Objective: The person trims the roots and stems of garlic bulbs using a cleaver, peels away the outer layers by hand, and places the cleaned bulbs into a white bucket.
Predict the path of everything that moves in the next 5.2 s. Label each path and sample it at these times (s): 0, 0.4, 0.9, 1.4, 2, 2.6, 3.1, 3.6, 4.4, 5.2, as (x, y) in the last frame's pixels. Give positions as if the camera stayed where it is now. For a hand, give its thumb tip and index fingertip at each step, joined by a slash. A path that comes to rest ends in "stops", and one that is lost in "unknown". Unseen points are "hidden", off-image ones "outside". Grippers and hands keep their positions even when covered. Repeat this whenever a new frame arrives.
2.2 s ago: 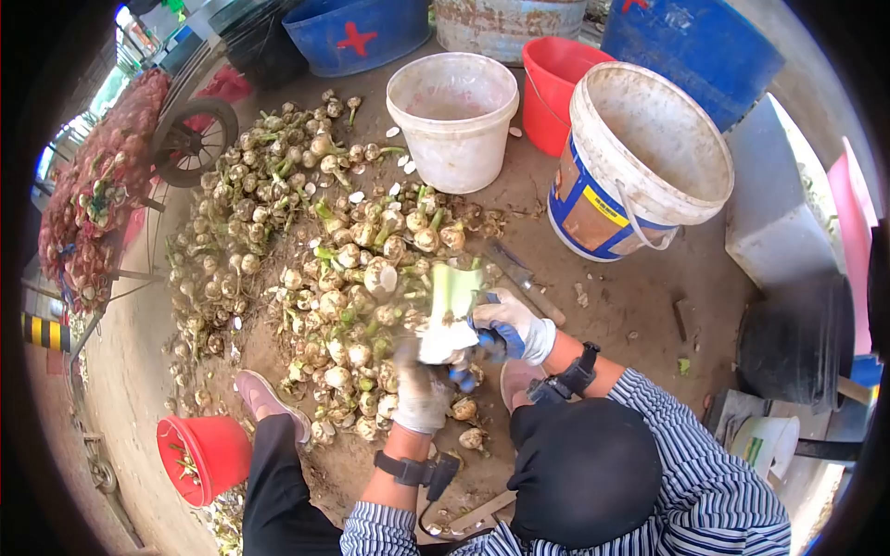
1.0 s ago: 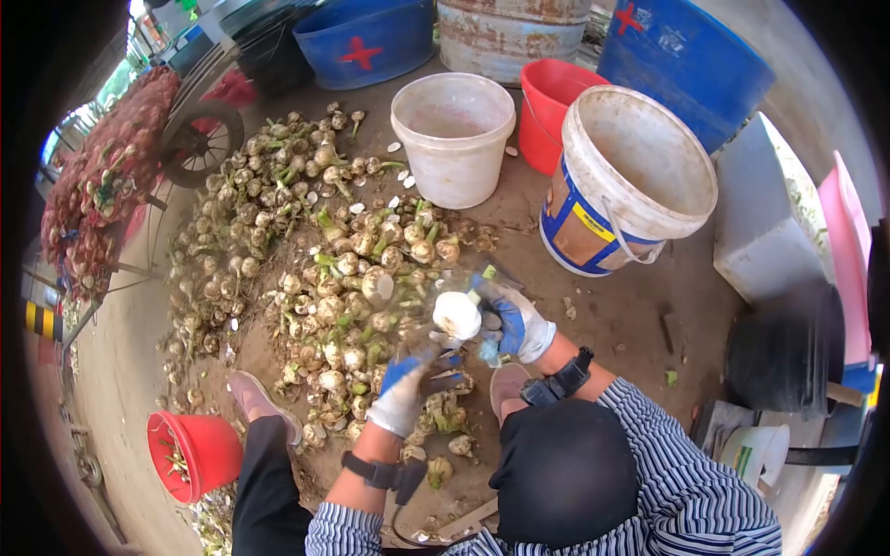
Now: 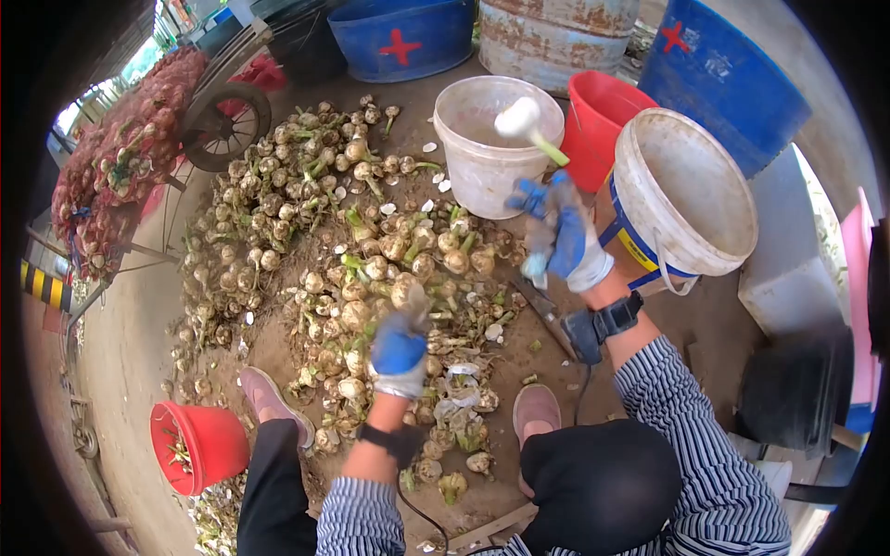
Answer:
garlic bulb with green stem: (519, 120) (496, 152) hidden hidden hidden hidden hidden hidden hidden hidden
garlic bulb with green stem: (407, 292) (430, 285) (430, 277) (466, 337) (504, 361) (475, 352) (493, 347) (473, 356) (532, 321) (536, 93)
left hand: (424, 329)/(417, 306) (413, 295)/(412, 277) (446, 292)/(417, 284) (481, 367)/(456, 316) (519, 381)/(497, 336) (490, 369)/(454, 334) (476, 348)/(498, 337) (435, 347)/(505, 336) (508, 435)/(508, 421) (365, 333)/(360, 310)
right hand: (564, 179)/(534, 185) (496, 287)/(484, 291) (499, 314)/(491, 320) (489, 326)/(481, 327) (510, 345)/(510, 342) (517, 357)/(501, 341) (518, 329)/(521, 339) (531, 338)/(529, 350) (553, 292)/(549, 301) (582, 214)/(543, 226)

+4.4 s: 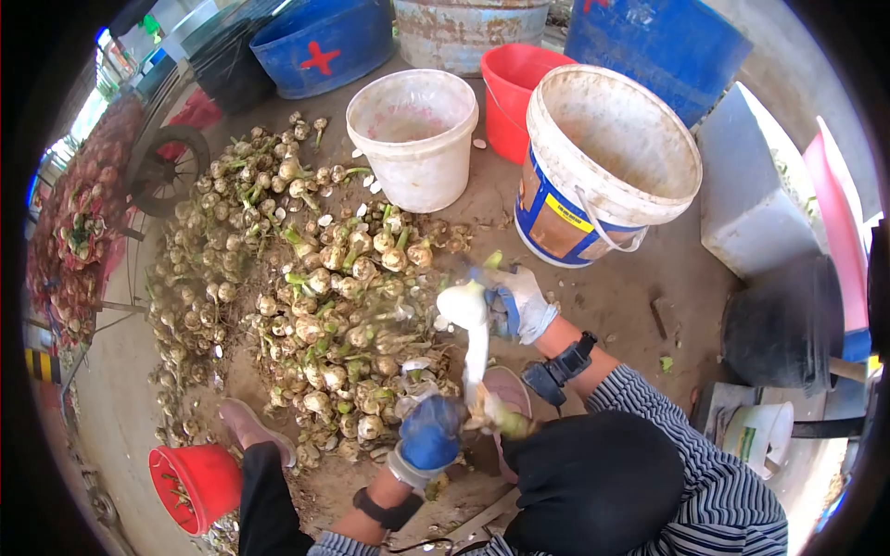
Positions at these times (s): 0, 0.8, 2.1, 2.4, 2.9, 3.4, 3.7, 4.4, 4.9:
garlic bulb with green stem: (462, 306) (417, 79) hidden hidden hidden hidden hidden hidden hidden
garlic bulb with green stem: hidden hidden (420, 348) (421, 343) (418, 343) (449, 312) (449, 268) hidden hidden
garlic bulb with green stem: hidden hidden hidden hidden hidden hidden hidden (362, 348) (406, 375)
left hand: (462, 424)/(459, 411) (312, 346)/(303, 324) (440, 365)/(412, 325) (422, 350)/(398, 321) (431, 348)/(412, 328) (460, 410)/(462, 403) (394, 401)/(386, 391) (382, 368)/(355, 333) (415, 387)/(387, 346)
right hand: (477, 273)/(476, 283) (486, 187)/(450, 209) (427, 333)/(426, 332) (437, 325)/(433, 324) (446, 311)/(442, 315) (463, 276)/(464, 281) (476, 237)/(466, 247) (390, 345)/(382, 343) (416, 366)/(421, 373)

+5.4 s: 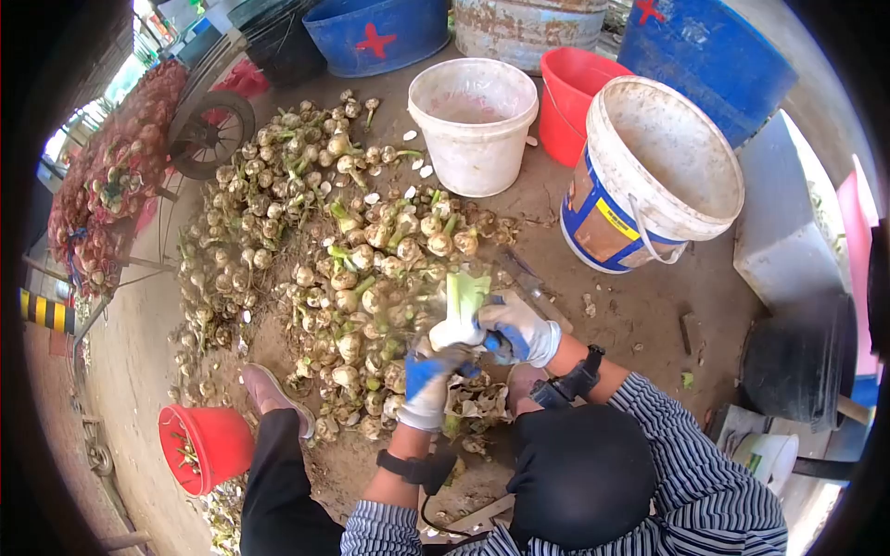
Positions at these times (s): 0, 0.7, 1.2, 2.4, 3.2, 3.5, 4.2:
garlic bulb with green stem: (456, 331) (466, 328) (456, 312) (654, 147) hidden hidden hidden
garlic bulb with green stem: hidden hidden hidden hidden (444, 315) (438, 338) (458, 330)
left hand: (455, 343)/(442, 312) (438, 350)/(433, 337) (441, 341)/(451, 336) (402, 385)/(399, 365) (418, 336)/(419, 324) (448, 350)/(433, 326) (443, 334)/(439, 313)
right hand: (472, 315)/(476, 328) (465, 306)/(463, 303) (477, 279)/(471, 275) (611, 216)/(576, 212) (457, 323)/(441, 307) (467, 326)/(450, 314) (479, 312)/(475, 318)

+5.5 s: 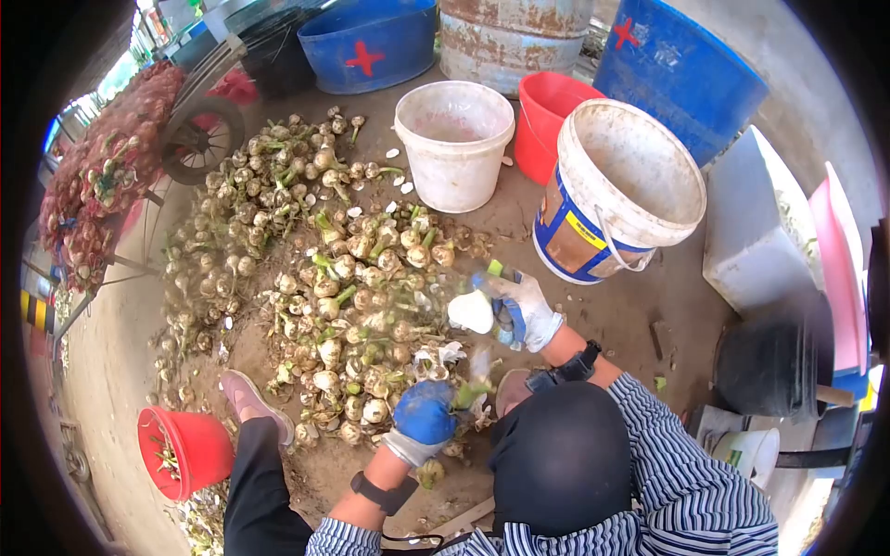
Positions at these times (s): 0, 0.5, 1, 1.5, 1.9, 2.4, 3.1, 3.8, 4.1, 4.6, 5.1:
garlic bulb with green stem: (471, 310) (460, 96) hidden hidden hidden hidden hidden hidden hidden hidden hidden
garlic bulb with green stem: hidden hidden (385, 321) (435, 332) (469, 323) (461, 317) (488, 320) (585, 225) (646, 200) hidden hidden
left hand: (450, 403)/(452, 381) (399, 358)/(399, 345) (389, 336)/(384, 309) (446, 344)/(432, 318) (462, 328)/(481, 310) (424, 318)/(469, 312) (478, 370)/(480, 368) (444, 427)/(449, 406) (406, 354)/(411, 338) (410, 342)/(406, 317) (413, 348)/(414, 318)
right hand: (481, 282)/(478, 282) (528, 167)/(495, 177) (456, 310)/(447, 313) (465, 321)/(458, 331) (485, 308)/(484, 317) (494, 299)/(489, 306) (499, 291)/(502, 305) (594, 231)/(569, 244) (554, 261)/(528, 263) (498, 306)/(482, 322) (481, 336)/(467, 338)

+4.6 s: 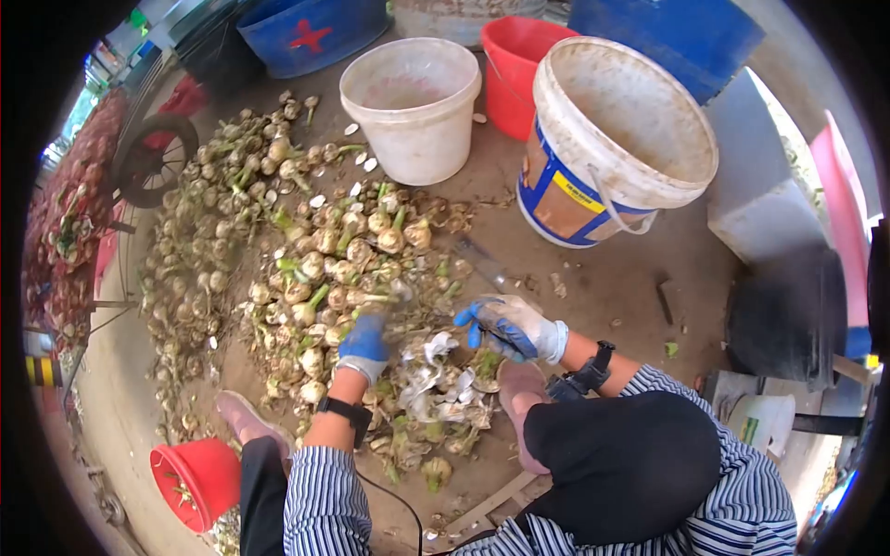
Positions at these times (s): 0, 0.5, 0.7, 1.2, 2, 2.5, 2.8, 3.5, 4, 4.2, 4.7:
garlic bulb with green stem: hidden (388, 334) (418, 336) (437, 346) (430, 349) (422, 332) (453, 339) (462, 337) (462, 308) (451, 340) (419, 318)
left hand: (391, 342)/(383, 314) (395, 351)/(390, 317) (434, 350)/(420, 319) (474, 362)/(456, 334) (416, 351)/(481, 346) (454, 350)/(414, 323) (476, 363)/(452, 330) (449, 364)/(448, 339) (446, 395)/(446, 388) (437, 347)/(457, 341) (439, 338)/(411, 307)
right hand: (480, 302)/(464, 321) (466, 334)/(452, 336) (445, 334)/(435, 332) (461, 337)/(471, 344) (488, 307)/(481, 318) (469, 326)/(480, 313) (465, 336)/(464, 324) (479, 331)/(476, 326) (508, 291)/(504, 296) (485, 330)/(475, 321) (467, 332)/(457, 333)

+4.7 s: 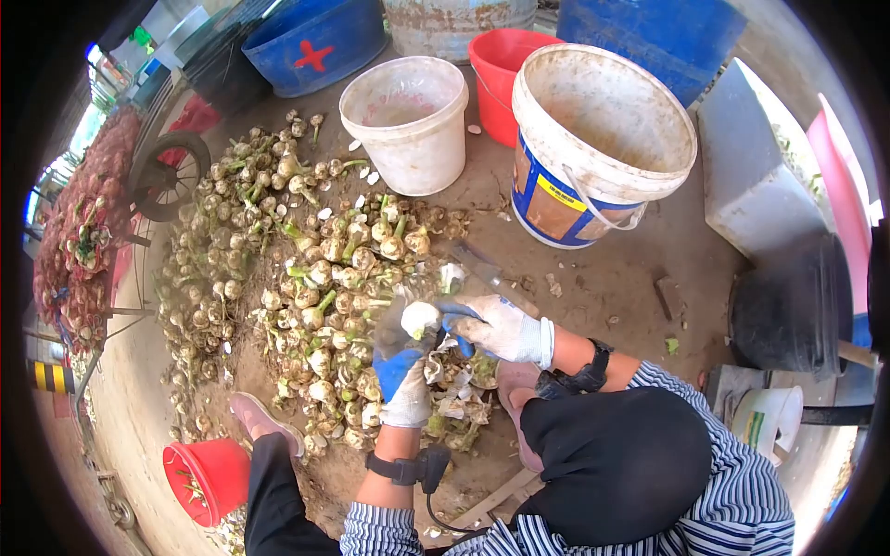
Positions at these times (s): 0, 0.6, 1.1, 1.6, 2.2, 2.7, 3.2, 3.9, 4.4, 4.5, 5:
garlic bulb with green stem: (420, 320) (436, 327) (429, 329) (421, 327) (427, 322) (615, 151) hidden hidden hidden hidden hidden
garlic bulb with green stem: hidden hidden hidden hidden hidden hidden (360, 369) (286, 499) (282, 510) (288, 505) (306, 472)
cleaver with wooden handle: (488, 274) (488, 274) (488, 274) (488, 274) (488, 266) (486, 272) (471, 233) (481, 261) stops
left hand: (428, 330)/(404, 302) (440, 344)/(426, 312) (400, 330)/(415, 305) (411, 336)/(410, 308) (421, 322)/(425, 297) (341, 303)/(348, 300) (382, 391)/(378, 375) (246, 491)/(281, 478) (311, 527)/(258, 480) (310, 525)/(276, 468) (273, 487)/(294, 446)
right hand: (451, 321)/(443, 324) (458, 303)/(455, 300) (460, 322)/(453, 314) (470, 316)/(467, 309) (499, 308)/(492, 289) (506, 303)/(508, 285) (496, 261)/(496, 253) unknown

